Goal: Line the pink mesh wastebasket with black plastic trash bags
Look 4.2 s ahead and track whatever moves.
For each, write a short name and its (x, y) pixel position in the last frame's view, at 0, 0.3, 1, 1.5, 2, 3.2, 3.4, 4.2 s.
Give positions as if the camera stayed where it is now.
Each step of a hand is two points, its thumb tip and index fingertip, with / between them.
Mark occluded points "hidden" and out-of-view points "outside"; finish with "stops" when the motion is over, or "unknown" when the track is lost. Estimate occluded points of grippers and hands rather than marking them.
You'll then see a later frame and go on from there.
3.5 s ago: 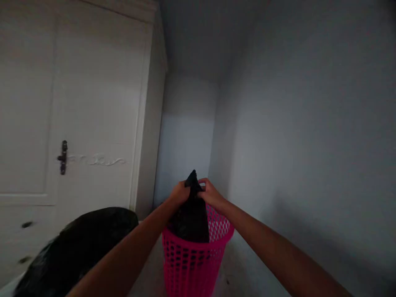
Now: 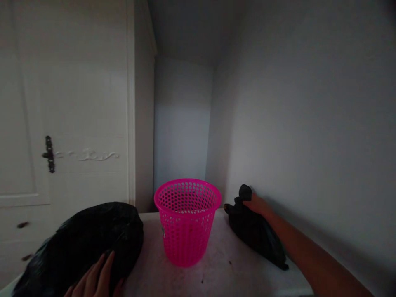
filled black trash bag: (255, 230) (256, 230) (254, 221) stops
empty black trash bag: (84, 243) (84, 243) (123, 209) (151, 186) (181, 189) (185, 199) (186, 201) hidden
right hand: (245, 202)/(249, 197) (244, 199)/(249, 197) (197, 181)/(197, 172) (177, 168)/(175, 170) (207, 187)/(208, 187) unknown

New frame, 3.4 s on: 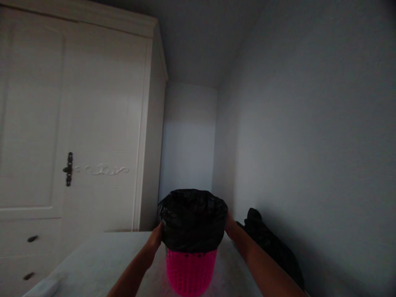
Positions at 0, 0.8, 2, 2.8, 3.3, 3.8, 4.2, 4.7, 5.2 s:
empty black trash bag: (192, 219) hidden (193, 228) stops

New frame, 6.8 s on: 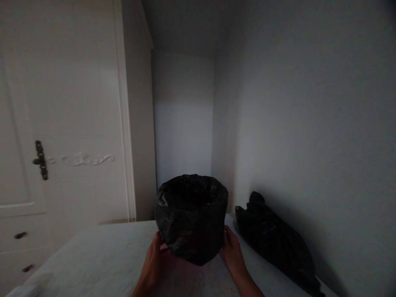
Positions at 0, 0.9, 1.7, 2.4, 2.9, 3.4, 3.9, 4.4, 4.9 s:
empty black trash bag: (192, 219) (191, 218) (189, 216) (192, 207) (193, 197) (178, 192) (160, 201) (152, 225) (127, 234)
left hand: (158, 232)/(173, 233) (157, 231)/(168, 228) (165, 240)/(163, 228) (180, 242)/(184, 229) (186, 223)/(191, 215) (190, 218)/(192, 210) (195, 219)/(200, 223) (206, 229)/(214, 211) (178, 235)/(169, 220)
right hand: (222, 228)/(215, 227) (222, 227)/(216, 226) (223, 226)/(217, 223) (216, 230)/(222, 215) (232, 205)/(228, 203) (217, 174)/(208, 168) (187, 170)/(175, 165) (167, 184)/(157, 181) (156, 173)/(144, 172)

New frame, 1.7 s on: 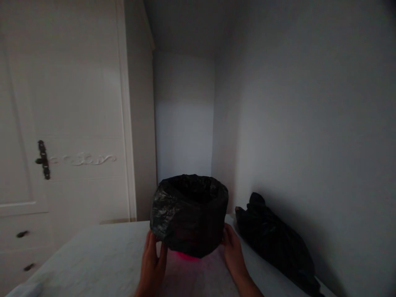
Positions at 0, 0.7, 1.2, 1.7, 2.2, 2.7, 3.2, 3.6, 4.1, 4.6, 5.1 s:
empty black trash bag: (189, 215) (192, 206) (193, 195) (179, 190) (161, 198) (154, 221) (130, 229) (145, 217) (146, 209) (71, 233) (56, 262)
pink mesh wastebasket: (187, 257) (187, 257) (187, 257) (187, 257) (187, 257) (187, 257) (187, 257) (187, 257) (204, 247) (214, 243) (214, 276)
left hand: (165, 239)/(163, 227) (180, 241)/(185, 229) (187, 222)/(191, 214) (190, 217)/(192, 209) (195, 219)/(200, 223) (206, 229)/(214, 211) (178, 234)/(169, 219) (134, 212)/(112, 210) (137, 217)/(136, 212) (117, 220)/(140, 205) unknown
right hand: (223, 227)/(217, 223) (216, 230)/(222, 216) (232, 205)/(228, 203) (217, 174)/(209, 169) (187, 170)/(176, 165) (168, 184)/(158, 181) (156, 173)/(144, 171) (181, 169)/(180, 164) (225, 195)/(224, 194) (227, 193)/(229, 197) (254, 222)/(257, 209)

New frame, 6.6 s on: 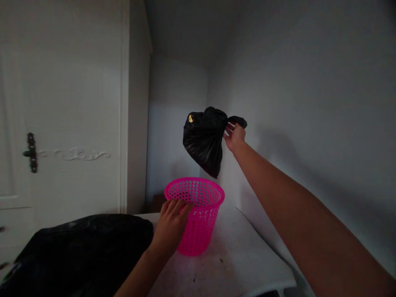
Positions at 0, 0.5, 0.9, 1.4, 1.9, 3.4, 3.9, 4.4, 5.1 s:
filled black trash bag: (205, 140) (207, 178) hidden hidden (235, 179) hidden hidden hidden (185, 191)
left hand: (185, 212)/(194, 206) (183, 209)/(191, 206) (192, 191)/(190, 192) (188, 181)/(193, 177) (196, 185)/(198, 185) (182, 188)/(188, 185) (183, 181)/(176, 178) (160, 173)/(153, 168) (162, 243)/(158, 214)
right hand: (233, 124)/(231, 122) (208, 156)/(207, 156) (205, 167)/(204, 171) (210, 168)/(208, 169) (204, 181)/(202, 172) (202, 183)/(206, 187) (210, 173)/(206, 173) (214, 172)/(212, 166) (219, 179)/(223, 173)

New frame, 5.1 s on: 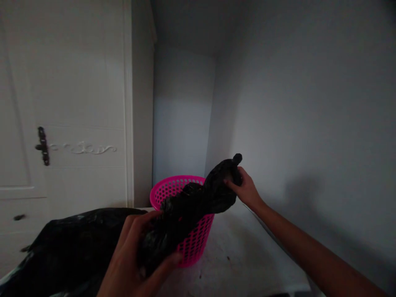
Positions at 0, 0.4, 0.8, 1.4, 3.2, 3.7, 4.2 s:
filled black trash bag: (189, 210) (181, 223) (186, 219) (183, 216) (184, 208) (188, 210) (192, 205)
left hand: (164, 248)/(160, 217) (140, 235)/(147, 224) (152, 217)/(154, 217) (151, 211)/(150, 200) (158, 205)/(155, 202) unknown
right hand: (225, 179)/(229, 172) (236, 183)/(231, 177) (225, 196)/(227, 193) (231, 197)/(222, 175) unknown

